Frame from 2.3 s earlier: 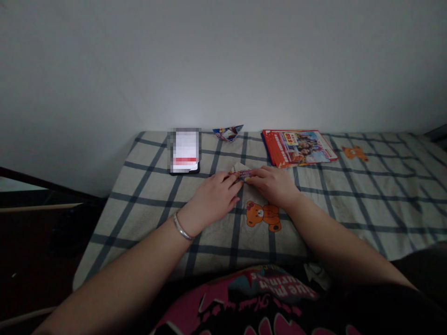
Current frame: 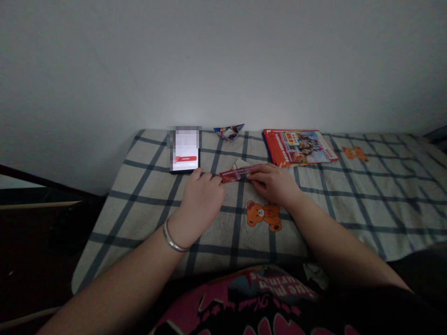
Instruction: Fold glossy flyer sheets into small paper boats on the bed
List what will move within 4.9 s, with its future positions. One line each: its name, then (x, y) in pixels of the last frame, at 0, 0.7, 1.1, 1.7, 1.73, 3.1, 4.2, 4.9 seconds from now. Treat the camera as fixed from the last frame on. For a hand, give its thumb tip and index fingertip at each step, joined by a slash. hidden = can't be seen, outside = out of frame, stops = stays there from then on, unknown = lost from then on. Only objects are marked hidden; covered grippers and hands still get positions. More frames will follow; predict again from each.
left hand: (220, 187)/(221, 191) (228, 185)/(233, 175) (231, 188)/(234, 176) (229, 183)/(233, 173) (229, 183)/(233, 172) (233, 188)/(241, 184) (237, 182)/(232, 182) (236, 180)/(230, 180)
right hand: (253, 181)/(246, 180) (267, 174)/(261, 170) (261, 178)/(257, 178) (260, 172)/(256, 160) (259, 173)/(255, 160) (268, 183)/(261, 179) (257, 181)/(259, 182) (247, 177)/(253, 178)

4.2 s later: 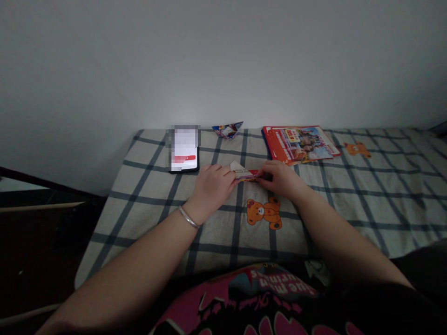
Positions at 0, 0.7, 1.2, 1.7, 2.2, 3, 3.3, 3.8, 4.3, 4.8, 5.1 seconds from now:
left hand: (237, 180)/(232, 181) (235, 178)/(230, 179) (235, 178)/(231, 177) (235, 178)/(230, 177) (234, 178)/(230, 178) (233, 178)/(238, 175) stops
right hand: (257, 179)/(258, 180) (247, 176)/(253, 176) (251, 176)/(258, 178) (256, 174)/(260, 178) (255, 172)/(260, 173) (254, 170)/(260, 174) (251, 184)/(245, 182) (250, 186)/(240, 181) (254, 184)/(247, 181) (268, 179)/(265, 178) (260, 180)/(250, 176)

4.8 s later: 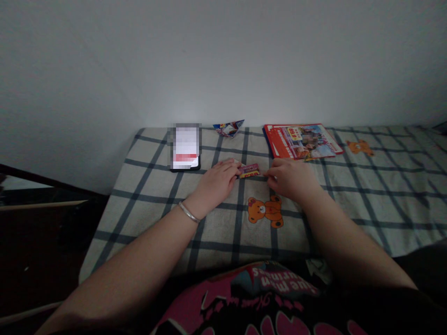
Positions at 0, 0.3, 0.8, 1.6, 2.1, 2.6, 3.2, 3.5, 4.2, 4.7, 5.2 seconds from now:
partly folded glossy flyer: (247, 170) (245, 170) (243, 170) (242, 171) (242, 176) (244, 175) (239, 177) (243, 174) (241, 169) stops
left hand: (234, 177)/(242, 174) (235, 176)/(241, 174) (223, 179)/(237, 170) (217, 178)/(230, 172) (234, 183)/(232, 174) (231, 183)/(233, 180) (232, 185)/(236, 166) (234, 187)/(235, 174) (228, 179)/(231, 174) (227, 180)/(232, 178) (224, 177)/(231, 170)
right hand: (269, 177)/(266, 177) (261, 178)/(251, 174) (263, 179)/(255, 178) (259, 171)/(255, 168) (249, 181)/(244, 161) (251, 181)/(246, 152) (255, 178)/(249, 178) (261, 172)/(253, 172) (248, 185)/(247, 171) (248, 185)/(238, 181) (246, 186)/(237, 182)

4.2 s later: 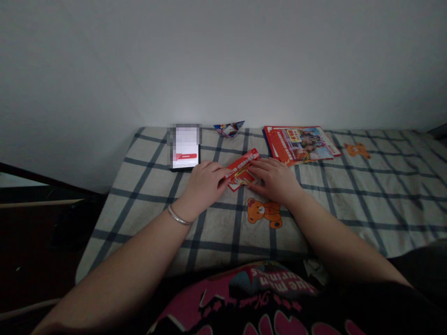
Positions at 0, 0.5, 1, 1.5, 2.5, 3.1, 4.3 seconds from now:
left hand: (228, 180)/(230, 175) (227, 181)/(231, 178) (224, 177)/(231, 170) (228, 181)/(232, 178) (227, 186)/(233, 186) (230, 189)/(230, 187) (220, 187)/(224, 187)
right hand: (247, 185)/(247, 172) (247, 185)/(238, 182) (245, 186)/(236, 183) (241, 184)/(237, 183) (241, 177)/(241, 179) (247, 188)/(236, 187) (255, 185)/(247, 186)

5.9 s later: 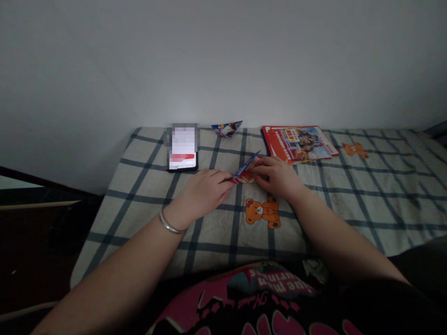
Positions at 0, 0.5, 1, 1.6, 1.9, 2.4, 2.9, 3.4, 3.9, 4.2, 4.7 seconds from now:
partly folded glossy flyer: (244, 171) (246, 171) (246, 171) (245, 171) (242, 173) (243, 173) (245, 169) (243, 174) (237, 164) (232, 167) (224, 172)
left hand: (228, 190)/(234, 186) (230, 190)/(242, 181) (231, 189)/(238, 185) (234, 198)/(240, 184) (234, 197)/(241, 181) (234, 197)/(239, 180) (236, 191)/(241, 175) (232, 179)/(231, 180) (230, 180)/(236, 177) (230, 183)/(238, 177) (236, 182)/(235, 181)
right hand: (256, 176)/(247, 172) (258, 174)/(254, 155) (256, 174)/(250, 155) (255, 175)/(250, 169) (252, 177)/(246, 171) (255, 182)/(250, 166) (253, 176)/(248, 173) (248, 175)/(245, 172) (244, 179)/(239, 172) (243, 187)/(235, 173) (244, 185)/(241, 180)

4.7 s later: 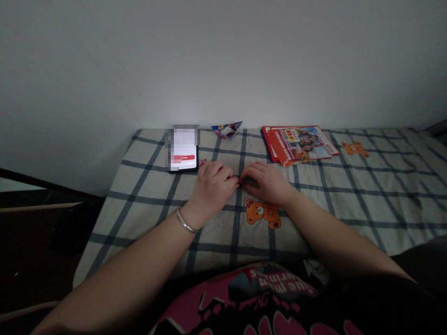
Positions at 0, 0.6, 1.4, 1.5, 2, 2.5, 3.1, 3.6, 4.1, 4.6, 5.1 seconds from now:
partly folded glossy flyer: (225, 173) (226, 171) (227, 171) (227, 171) (227, 171) (227, 170) (227, 171) (226, 171) (229, 172) (235, 178) (240, 178)
left hand: (237, 182)/(235, 182) (236, 187)/(243, 182) (235, 190)/(245, 183) (235, 190)/(245, 182) (236, 192)/(245, 183) (235, 192)/(246, 182) (231, 190)/(243, 183) (228, 189)/(236, 181) (233, 185)/(238, 173) (221, 182)/(231, 171) (234, 193)/(236, 181)
right hand: (245, 185)/(242, 180) (248, 182)/(248, 181) (247, 178)/(252, 178) (247, 178)/(252, 177) (254, 174)/(255, 171) (249, 178)/(242, 158) (259, 177)/(245, 156) (249, 177)/(242, 165) (247, 181)/(249, 181) (243, 186)/(245, 174) (247, 181)/(252, 160)

